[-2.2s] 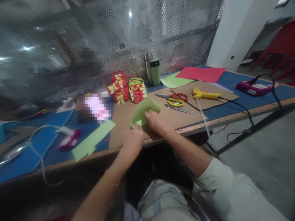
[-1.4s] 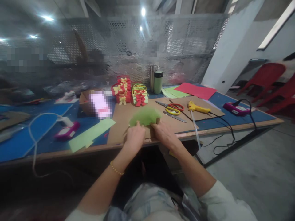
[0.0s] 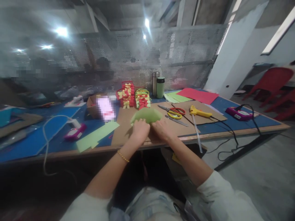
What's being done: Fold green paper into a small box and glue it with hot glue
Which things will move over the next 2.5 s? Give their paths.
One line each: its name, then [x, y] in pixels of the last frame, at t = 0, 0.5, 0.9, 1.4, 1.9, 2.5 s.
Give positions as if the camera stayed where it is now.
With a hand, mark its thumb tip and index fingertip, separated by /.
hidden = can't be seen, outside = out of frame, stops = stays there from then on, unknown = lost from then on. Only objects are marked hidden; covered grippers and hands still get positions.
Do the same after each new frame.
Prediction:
folded green paper box: [147, 116] [146, 114] [142, 112] [148, 122] [146, 134] [149, 135]
left hand: [144, 128]/[146, 129] [145, 125]/[145, 127] [141, 122]/[142, 124] [145, 123]/[139, 126] [147, 131]/[142, 134] [147, 135]/[144, 134]
right hand: [154, 126]/[153, 129] [153, 125]/[153, 128] [155, 121]/[154, 125] [162, 116]/[157, 115] [149, 126]/[152, 129] [150, 133]/[153, 135]

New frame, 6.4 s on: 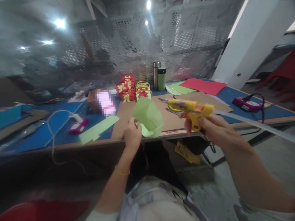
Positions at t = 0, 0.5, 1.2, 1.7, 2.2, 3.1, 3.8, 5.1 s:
folded green paper box: [148, 118] [144, 125] [152, 123] [154, 121] [150, 121] [151, 124] [152, 121] [145, 114]
yellow hot glue gun: [194, 111] [163, 126] [177, 120] [179, 122] [177, 128] [180, 130] [182, 127] [198, 106]
left hand: [137, 125]/[137, 121] [137, 125]/[132, 120] [147, 122]/[139, 122] [154, 124]/[149, 122] [150, 124]/[147, 121] [147, 124]/[146, 118] [152, 126]/[150, 124] [138, 123]/[131, 112]
right hand: [195, 115]/[185, 122] [164, 132]/[160, 137] [178, 127]/[176, 136] [181, 129]/[177, 137] [181, 134]/[178, 144] [181, 134]/[182, 145] [185, 133]/[190, 149] [202, 101]/[199, 99]

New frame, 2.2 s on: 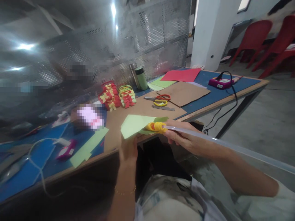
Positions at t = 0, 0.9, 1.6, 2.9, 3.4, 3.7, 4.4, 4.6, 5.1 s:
folded green paper box: [137, 125] [140, 127] [139, 125] [134, 118] [130, 115] [132, 115] [131, 119] stops
yellow hot glue gun: [157, 127] [160, 128] [160, 125] [180, 97] stops
left hand: [138, 128]/[135, 125] [135, 128]/[134, 123] [140, 129]/[138, 127] [128, 129]/[119, 120] unknown
right hand: [163, 131]/[165, 140] [163, 131]/[168, 141] [166, 129]/[175, 142] [181, 91]/[179, 90] [135, 131]/[133, 131] [136, 130]/[136, 130] [138, 131]/[141, 131] [141, 131]/[143, 131] [140, 132]/[140, 133]

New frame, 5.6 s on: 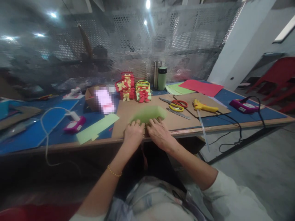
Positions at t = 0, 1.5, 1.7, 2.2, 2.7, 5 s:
folded green paper box: [147, 115] [145, 117] [144, 117] [146, 116] [145, 117] [142, 98]
left hand: [141, 128]/[143, 126] [140, 130]/[142, 130] [139, 132]/[142, 131] [138, 134]/[143, 126] [148, 134]/[147, 129] unknown
right hand: [148, 129]/[148, 129] [147, 132]/[147, 135] [147, 132]/[147, 135] [173, 129]/[165, 124] [149, 136]/[150, 132] [141, 104]/[141, 104]

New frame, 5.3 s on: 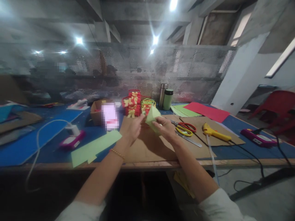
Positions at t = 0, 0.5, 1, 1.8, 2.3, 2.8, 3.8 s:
left hand: [146, 113]/[152, 116] [154, 124]/[152, 126] [151, 125]/[153, 125] [149, 123]/[149, 123] [149, 123]/[149, 123] [148, 117]/[150, 120] [141, 116]/[139, 117]
right hand: [151, 122]/[151, 124] [151, 123]/[150, 121] [149, 124]/[149, 123] [151, 122]/[151, 122] [151, 122]/[154, 126] [147, 129]/[150, 133] [163, 109]/[160, 113]

